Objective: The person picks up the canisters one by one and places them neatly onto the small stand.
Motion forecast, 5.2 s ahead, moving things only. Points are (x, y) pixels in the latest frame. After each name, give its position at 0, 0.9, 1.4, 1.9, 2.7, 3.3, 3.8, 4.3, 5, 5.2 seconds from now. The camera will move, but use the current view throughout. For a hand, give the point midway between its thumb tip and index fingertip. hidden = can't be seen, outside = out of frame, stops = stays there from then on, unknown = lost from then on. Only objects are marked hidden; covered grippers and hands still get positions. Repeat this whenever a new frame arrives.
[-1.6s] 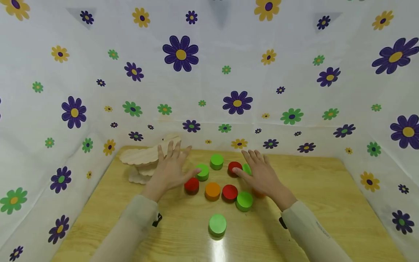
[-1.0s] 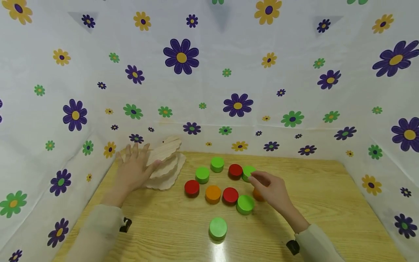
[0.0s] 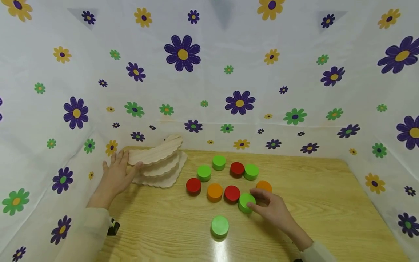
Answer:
green round canister: (246, 202) (247, 201) (238, 183) (207, 163) (169, 150) (157, 148) (147, 149) (143, 149) (137, 149) (136, 149)
right hand: (248, 195) (247, 198) (238, 182) (208, 163) (171, 151) (158, 149) (149, 149) (146, 148) (140, 148) (139, 148)

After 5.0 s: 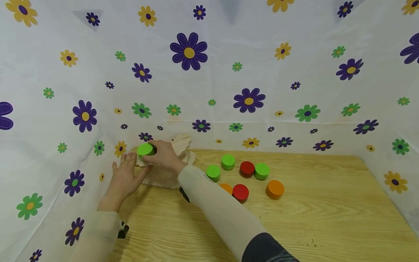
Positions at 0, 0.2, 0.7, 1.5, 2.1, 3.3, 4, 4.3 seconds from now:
right hand: (148, 150) (148, 149) (147, 149) (168, 146) (198, 155) (235, 182) (239, 189) (240, 189)

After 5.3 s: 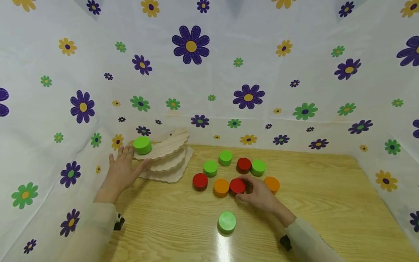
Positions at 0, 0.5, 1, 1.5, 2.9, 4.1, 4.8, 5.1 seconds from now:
red round canister: (237, 187) (233, 174) (216, 162) (198, 149) (166, 143) (159, 145) stops
right hand: (237, 185) (233, 174) (217, 162) (198, 149) (168, 143) (161, 143) stops

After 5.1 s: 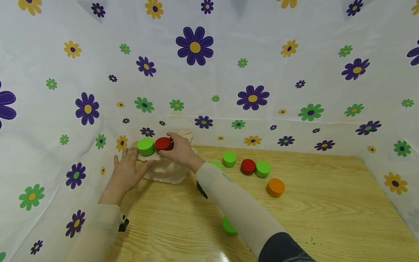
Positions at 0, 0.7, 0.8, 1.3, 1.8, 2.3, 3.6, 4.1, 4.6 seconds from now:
orange round canister: (225, 189) (225, 189) (225, 189) (225, 189) (225, 189) (224, 189) (224, 189) (218, 175) (207, 159)
right hand: (166, 142) (191, 147) (196, 150) (215, 167) (222, 179) (223, 185) (224, 186) (218, 174) (207, 158)

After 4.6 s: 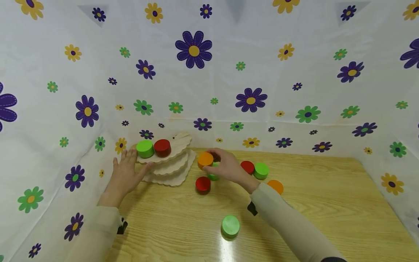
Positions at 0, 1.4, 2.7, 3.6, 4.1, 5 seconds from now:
orange round canister: (206, 160) (181, 143) (176, 139) stops
right hand: (206, 160) (182, 143) (178, 139) (178, 138) (185, 145) (200, 173)

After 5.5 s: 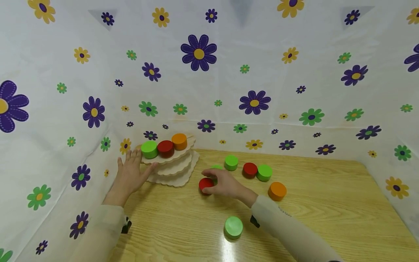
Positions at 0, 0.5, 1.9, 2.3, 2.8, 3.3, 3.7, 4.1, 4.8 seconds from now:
red round canister: (206, 186) (206, 187) (205, 168) (203, 151) (198, 138) (195, 134) (193, 135) (191, 135) (189, 134)
right hand: (204, 180) (205, 184) (205, 166) (204, 150) (198, 138) (196, 133) (195, 134) (192, 135) (190, 134)

